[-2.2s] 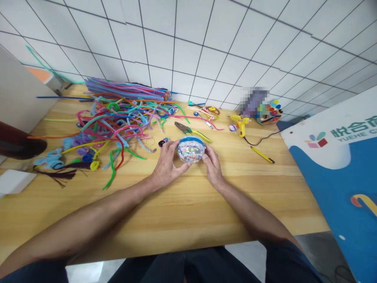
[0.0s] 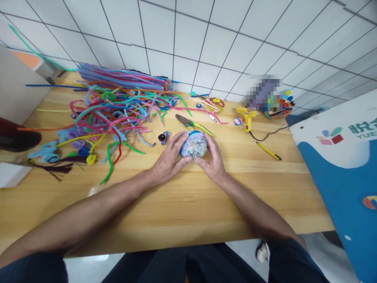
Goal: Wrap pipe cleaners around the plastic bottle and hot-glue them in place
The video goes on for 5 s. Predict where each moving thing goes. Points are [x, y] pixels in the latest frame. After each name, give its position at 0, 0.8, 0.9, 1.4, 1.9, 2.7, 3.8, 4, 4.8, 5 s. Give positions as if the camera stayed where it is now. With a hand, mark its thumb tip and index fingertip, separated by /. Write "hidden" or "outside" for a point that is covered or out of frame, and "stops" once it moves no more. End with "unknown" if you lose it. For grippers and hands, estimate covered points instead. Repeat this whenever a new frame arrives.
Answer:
left hand: [191, 159]/[189, 133] [193, 164]/[188, 132] [192, 165]/[188, 133] [191, 156]/[185, 130] [186, 153]/[184, 130] [188, 158]/[188, 132] [193, 160]/[189, 130] stops
right hand: [194, 158]/[203, 133] [191, 162]/[203, 134] [192, 163]/[204, 134] [196, 157]/[202, 138] [197, 154]/[202, 135] [196, 159]/[204, 133] [201, 156]/[201, 135] [201, 157]/[202, 137] stops

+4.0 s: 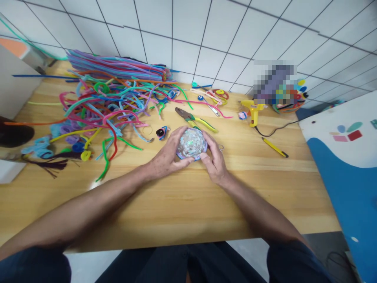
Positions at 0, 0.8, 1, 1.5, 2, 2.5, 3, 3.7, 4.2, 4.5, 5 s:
left hand: [193, 160]/[189, 127] [193, 158]/[189, 128] [193, 159]/[191, 129] [190, 158]/[188, 126] [190, 157]/[190, 129] [188, 158]/[187, 127] [195, 158]/[188, 126] [191, 158]/[191, 129] [188, 152]/[187, 128] stops

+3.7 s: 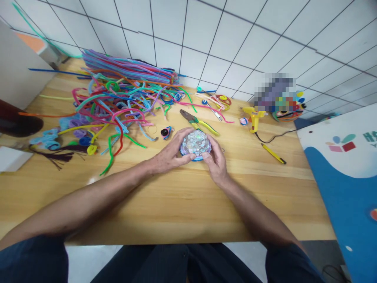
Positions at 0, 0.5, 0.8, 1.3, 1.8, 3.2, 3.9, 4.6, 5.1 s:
left hand: [194, 158]/[196, 130] [191, 152]/[192, 129] [191, 152]/[192, 128] [190, 153]/[193, 130] [187, 151]/[190, 129] [192, 156]/[194, 130] [185, 147]/[190, 128] stops
right hand: [203, 154]/[205, 135] [206, 151]/[206, 135] [203, 151]/[203, 133] [201, 155]/[205, 133] [198, 158]/[206, 133] [196, 160]/[195, 157] [198, 158]/[196, 153] [197, 161]/[189, 158] [196, 160]/[204, 148]

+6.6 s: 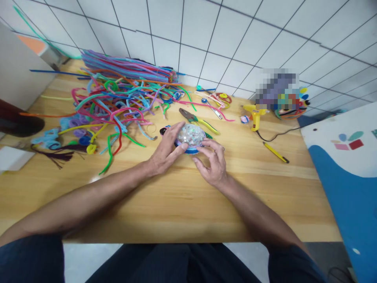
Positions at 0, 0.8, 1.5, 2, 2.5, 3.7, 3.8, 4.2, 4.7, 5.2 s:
clear plastic bottle craft with blue and purple pipe cleaner bands: [191, 138] [192, 139] [191, 141] [190, 140] [190, 144] [187, 144] [189, 144] [188, 145] [187, 144] [188, 146]
left hand: [185, 148]/[186, 124] [187, 150]/[188, 124] [181, 146]/[186, 122] [189, 153]/[186, 123] [182, 150]/[188, 129] [187, 154]/[185, 128] stops
right hand: [195, 158]/[196, 147] [194, 155]/[191, 151] [197, 155]/[197, 149] [196, 157]/[192, 152] [195, 157]/[196, 150] [192, 163]/[192, 154] [192, 162]/[191, 155] [195, 161]/[199, 147] [195, 160]/[193, 153] [194, 160]/[195, 152]

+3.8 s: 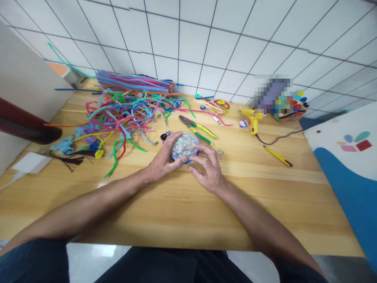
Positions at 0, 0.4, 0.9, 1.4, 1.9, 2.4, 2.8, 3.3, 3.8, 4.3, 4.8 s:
right hand: [189, 165]/[188, 157] [192, 164]/[195, 150] [192, 163]/[189, 156] [191, 163]/[191, 155] [191, 162]/[189, 159] [192, 163]/[192, 156] [191, 164]/[189, 160] [195, 160]/[193, 153] [193, 163]/[194, 155] stops

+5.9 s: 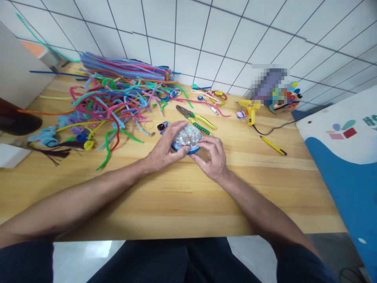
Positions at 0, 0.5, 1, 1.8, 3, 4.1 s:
left hand: [189, 149]/[190, 124] [182, 143]/[183, 122] [187, 147]/[184, 123] [190, 149]/[185, 123] [184, 147]/[188, 123] [181, 146]/[186, 123]

